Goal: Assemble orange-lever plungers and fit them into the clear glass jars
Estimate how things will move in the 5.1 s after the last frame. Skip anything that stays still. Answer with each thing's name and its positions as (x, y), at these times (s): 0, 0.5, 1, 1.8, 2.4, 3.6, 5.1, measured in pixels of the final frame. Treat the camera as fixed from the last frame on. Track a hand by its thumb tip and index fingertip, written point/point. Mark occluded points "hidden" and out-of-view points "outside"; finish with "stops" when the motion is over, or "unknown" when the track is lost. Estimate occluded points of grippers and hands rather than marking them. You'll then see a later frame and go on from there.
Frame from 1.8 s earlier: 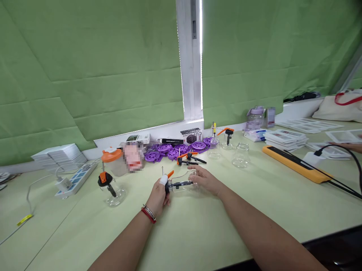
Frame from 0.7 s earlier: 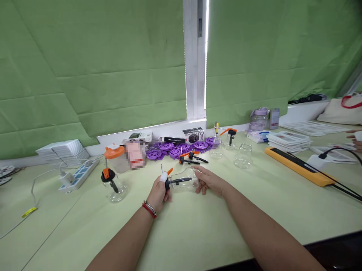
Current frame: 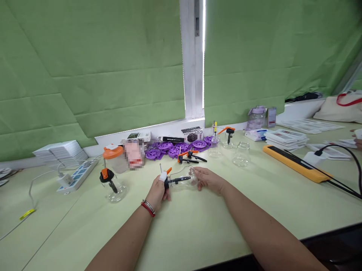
black plunger with orange lever: (170, 181) (170, 181) (169, 181) (169, 181) (169, 181) (169, 182) (166, 173)
clear glass jar: (184, 179) (183, 179) (183, 179) (182, 179) (183, 179) (183, 180) (176, 186)
left hand: (166, 171)/(171, 181) (165, 170)/(169, 182) (164, 170)/(170, 181) (164, 170)/(169, 181) (165, 171)/(169, 182) (165, 171)/(169, 182) (173, 178)/(168, 168)
right hand: (194, 172)/(190, 173) (194, 174)/(189, 174) (193, 174)/(188, 170) (193, 175)/(189, 167) (193, 170)/(187, 170) (192, 171)/(187, 172) (186, 182)/(180, 176)

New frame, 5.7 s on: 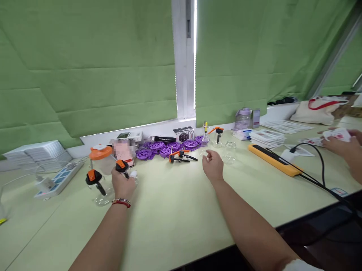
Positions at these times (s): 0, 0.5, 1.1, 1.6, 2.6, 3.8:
black plunger with orange lever: (122, 167) (110, 171) (104, 173) stops
clear glass jar: (128, 180) (118, 183) (115, 183) (112, 184) stops
black plunger with orange lever: (175, 160) (175, 160) (173, 162) (168, 169) (159, 181) (154, 177)
clear glass jar: (229, 153) (229, 153) (229, 153) (229, 153) (230, 149) (183, 171)
left hand: (135, 171)/(121, 165) (125, 175)/(103, 170) (128, 171)/(102, 164) (161, 176)/(155, 170) (159, 173)/(157, 177) (151, 170)/(152, 176)
right hand: (205, 156)/(206, 152) (193, 166)/(190, 158) (186, 168)/(185, 168) (183, 172)/(183, 173) (210, 151)/(227, 144) (195, 174)/(183, 161)

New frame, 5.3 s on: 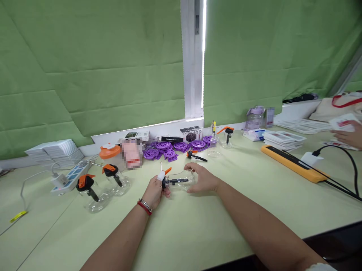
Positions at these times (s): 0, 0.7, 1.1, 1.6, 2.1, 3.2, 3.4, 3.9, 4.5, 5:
right hand: (189, 191)/(185, 170) (189, 165)/(187, 170) (189, 174)/(186, 171) (188, 175)/(185, 164) (189, 174)/(184, 166) (188, 173)/(184, 163) (187, 171)/(183, 166) (188, 172)/(184, 165) (188, 167)/(183, 169) (187, 176)/(183, 164)

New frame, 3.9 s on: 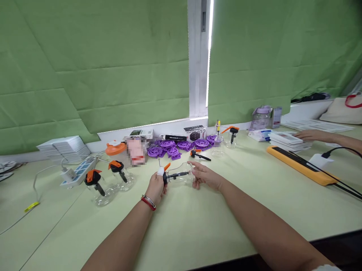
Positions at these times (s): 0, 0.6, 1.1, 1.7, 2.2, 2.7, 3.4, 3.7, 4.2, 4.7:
right hand: (192, 170)/(188, 163) (191, 165)/(187, 167) (190, 174)/(187, 162) (190, 173)/(186, 164) (190, 172)/(186, 164) (190, 174)/(187, 165) (189, 172)/(186, 165) (191, 166)/(186, 170) stops

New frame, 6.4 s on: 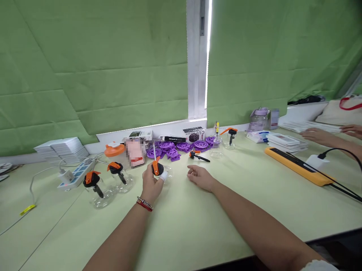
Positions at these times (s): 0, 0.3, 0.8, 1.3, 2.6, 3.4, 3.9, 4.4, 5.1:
black plunger with orange lever: (150, 169) (142, 165) stops
clear glass jar: (159, 177) (147, 178) (144, 176) stops
black plunger with orange lever: (196, 156) (196, 156) (196, 160) (180, 176) (172, 176) (171, 177) (172, 175) stops
clear glass jar: (217, 149) (217, 149) (217, 149) (217, 149) (215, 152) (195, 167) (186, 172) stops
right hand: (188, 175)/(187, 167) (204, 165)/(203, 157) (206, 166)/(203, 166) (193, 176)/(189, 174) (217, 159)/(221, 146) (208, 171)/(199, 157) (200, 177)/(189, 162) (197, 180)/(187, 164) (195, 184)/(192, 163)

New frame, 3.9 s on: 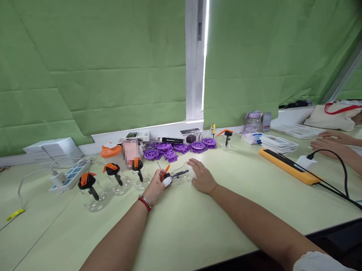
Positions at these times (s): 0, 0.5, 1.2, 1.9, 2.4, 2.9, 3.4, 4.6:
right hand: (197, 178)/(187, 163) (195, 181)/(185, 165) (193, 184)/(189, 164) (193, 186)/(190, 165) (193, 177)/(191, 162) (194, 179)/(190, 162) (195, 170)/(191, 168) (195, 171)/(190, 170)

